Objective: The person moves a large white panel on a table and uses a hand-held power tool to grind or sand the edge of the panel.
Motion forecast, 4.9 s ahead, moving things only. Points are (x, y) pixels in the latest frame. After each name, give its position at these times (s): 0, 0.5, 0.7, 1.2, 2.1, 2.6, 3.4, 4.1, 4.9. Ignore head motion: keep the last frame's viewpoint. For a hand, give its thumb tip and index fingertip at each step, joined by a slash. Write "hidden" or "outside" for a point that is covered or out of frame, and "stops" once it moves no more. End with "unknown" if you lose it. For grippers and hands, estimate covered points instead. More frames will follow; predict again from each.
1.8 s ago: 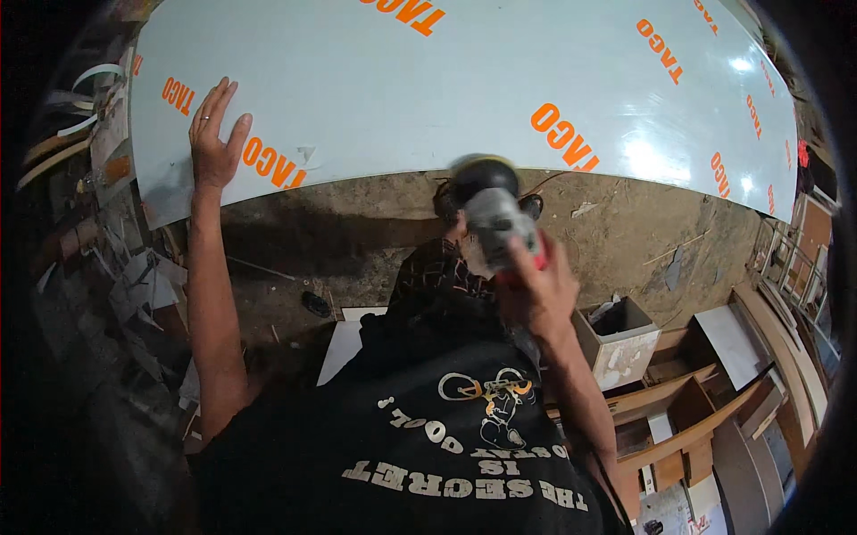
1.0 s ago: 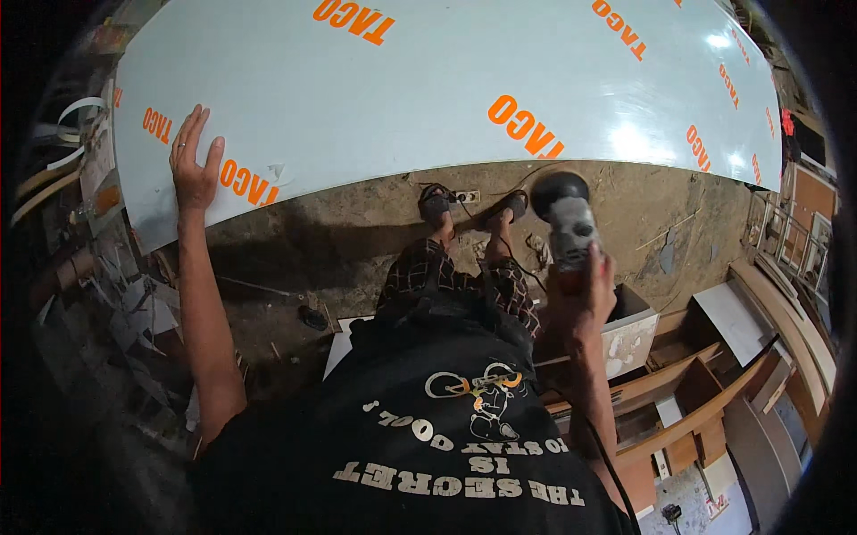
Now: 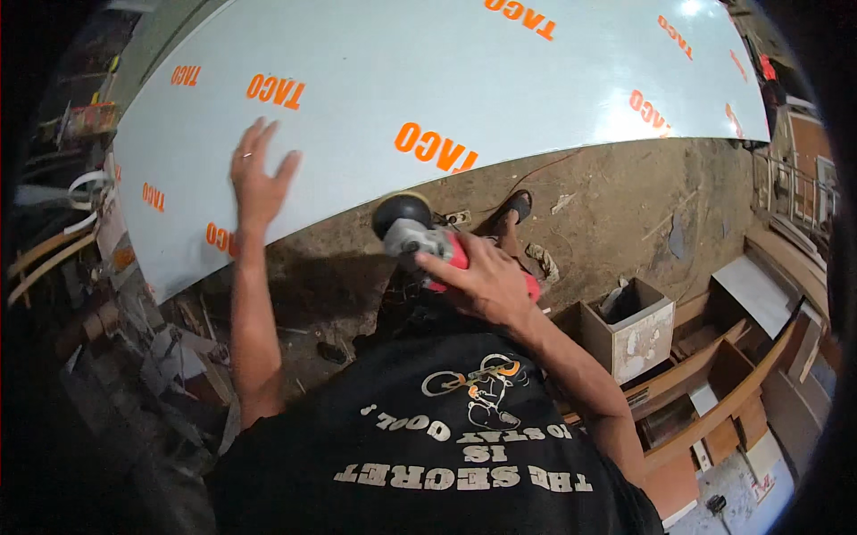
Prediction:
red and grey angle grinder: (439, 250) (548, 213) (584, 212) (643, 183) (609, 203) (649, 198) (691, 185) (721, 179) (704, 173)
left hand: (294, 155)/(275, 124) (268, 147)/(252, 125) (322, 125)/(304, 98) (405, 70)/(388, 45) (494, 77)/(488, 45) (486, 76)/(481, 46) (486, 71)/(482, 43) (502, 75)/(497, 45) (586, 95)/(581, 63)
right hand: (453, 286)/(417, 254) (541, 257)/(558, 209) (573, 247)/(597, 205) (631, 217)/(656, 179) (598, 239)/(612, 195) (641, 233)/(664, 191) (683, 214)/(704, 179) (709, 199)/(732, 174) (696, 202)/(717, 172)

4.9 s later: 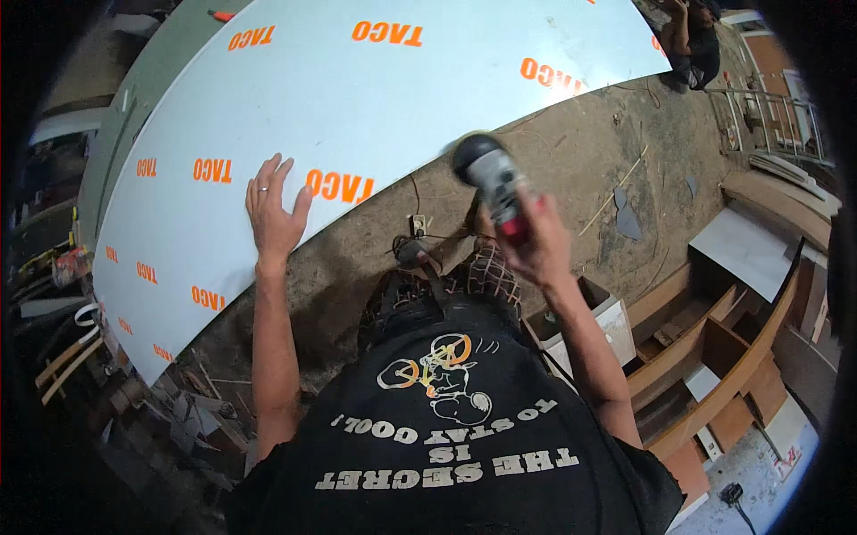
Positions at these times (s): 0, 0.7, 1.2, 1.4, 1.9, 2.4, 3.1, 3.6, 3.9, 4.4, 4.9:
red and grey angle grinder: (499, 191) (580, 154) (608, 175) (613, 179) (537, 180) (610, 139) (618, 138) (594, 147) (644, 119) (696, 105) (668, 111)
left hand: (306, 189)/(289, 162) (315, 159)/(297, 133) (501, 129)/(496, 107) (501, 123)/(495, 107) (401, 73)/(401, 64) (390, 75)/(391, 69) (509, 110)/(500, 70) (447, 72)/(444, 56) (424, 74)/(423, 61) (419, 71)/(415, 64) (428, 67)/(420, 56)
right hand: (504, 232)/(512, 184) (573, 190)/(592, 145) (595, 205)/(626, 165) (600, 209)/(632, 170) (547, 217)/(536, 172) (609, 173)/(621, 127) (620, 173)/(639, 130) (593, 182)/(593, 133) (644, 154)/(648, 110) (690, 123)/(707, 98) (669, 141)/(678, 103)

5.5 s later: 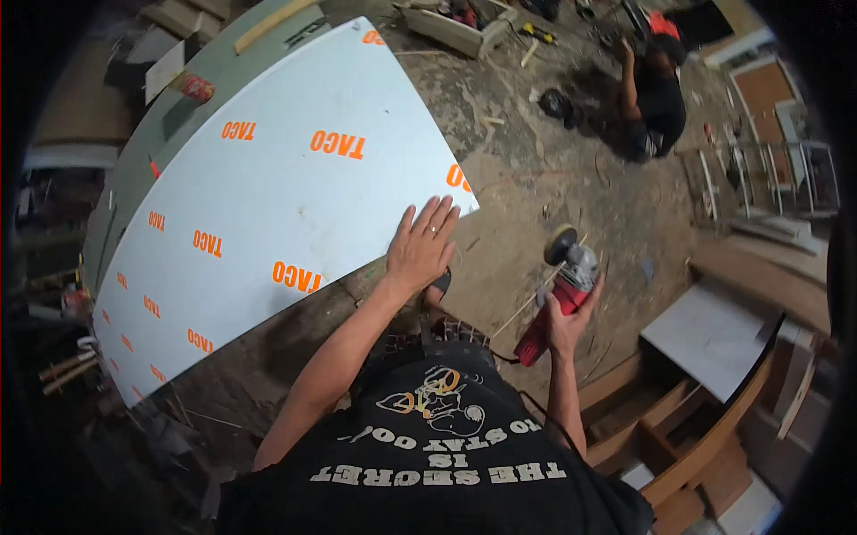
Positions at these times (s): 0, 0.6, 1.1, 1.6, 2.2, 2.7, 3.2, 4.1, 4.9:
red and grey angle grinder: (570, 285) (611, 234) (505, 260) (399, 307) (462, 271) (599, 184) (590, 128) (522, 183) (441, 54)
left hand: (450, 245)/(452, 208) (415, 272)/(402, 239) (303, 309)/(283, 290) (247, 286)/(233, 268) (246, 286)/(233, 269) (327, 259)/(299, 250) (392, 224)/(362, 212) (363, 233)/(331, 229) (366, 244)/(336, 241)
right hand: (550, 295)/(599, 273) (595, 245)/(640, 213) (520, 291)/(510, 242) (422, 335)/(388, 304) (471, 305)/(460, 263) (588, 203)/(619, 159) (590, 148)/(587, 94) (547, 180)/(517, 183) (468, 62)/(429, 43)

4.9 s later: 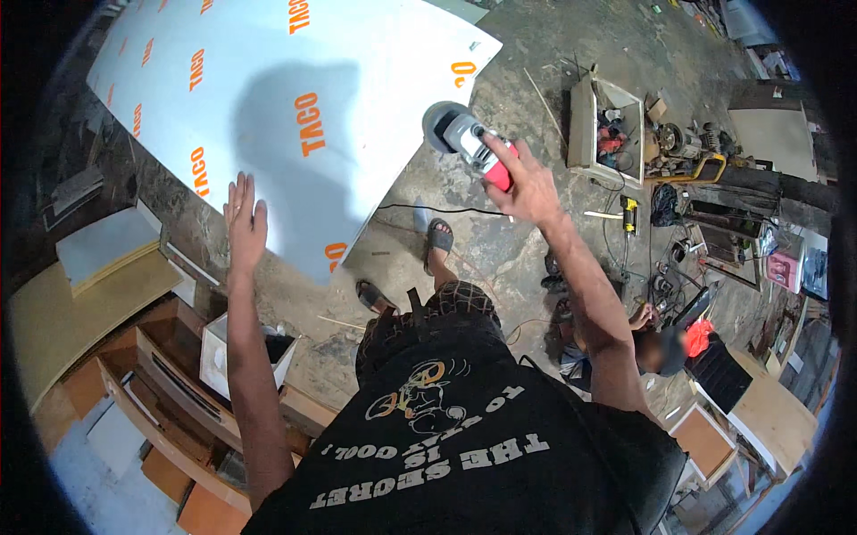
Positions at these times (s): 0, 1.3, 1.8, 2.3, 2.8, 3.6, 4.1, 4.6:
red and grey angle grinder: (482, 154) (487, 154) (542, 100) (534, 101) (522, 114) (369, 294) (348, 354) (517, 315)
left hand: (260, 202)/(250, 175) (253, 208)/(244, 180) (253, 208)/(245, 182) (253, 207)/(245, 180) (255, 206)/(248, 179) (255, 196)/(255, 172) (326, 255)/(320, 212) (345, 257)/(337, 208)
right hand: (493, 185)/(485, 135) (506, 181)/(496, 124) (539, 125)/(553, 71) (536, 130)/(546, 71) (525, 145)/(535, 90) (394, 318)/(367, 284) (366, 375)/(337, 349) (499, 330)/(538, 294)

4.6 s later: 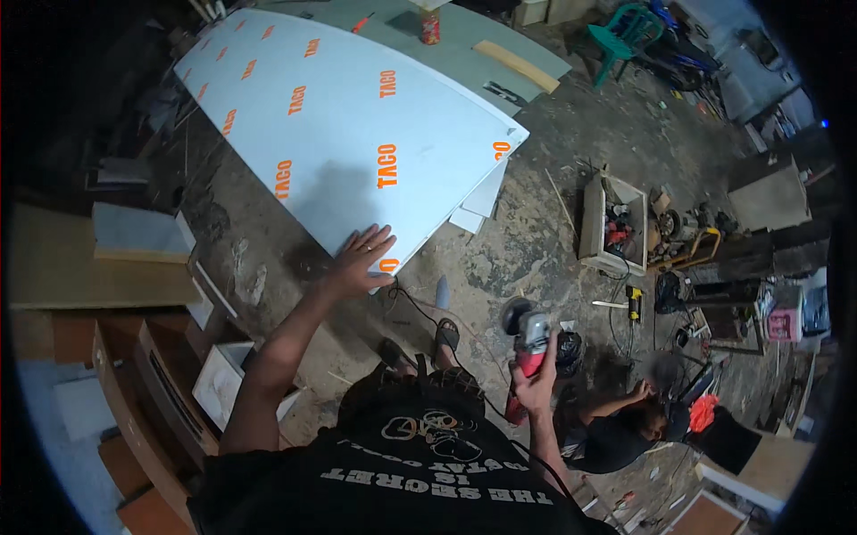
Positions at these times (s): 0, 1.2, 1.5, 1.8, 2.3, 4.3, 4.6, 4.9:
red and grey angle grinder: (530, 352) (312, 393) (257, 389) (239, 387) (237, 410) (227, 403) stops
left hand: (388, 281)/(392, 238) (348, 425)/(329, 389) (295, 410)/(306, 393) (274, 392)/(278, 391) (258, 407)/(258, 412) (296, 389)/(290, 385) (344, 353)/(338, 335) (380, 289)/(378, 263)
right hand: (514, 365)/(550, 334) (344, 346)/(361, 320) (273, 358)/(278, 353) (285, 366)/(272, 339) (444, 387)/(463, 371) (440, 425)/(454, 416) (472, 399)/(484, 392) (474, 370)/(485, 363)

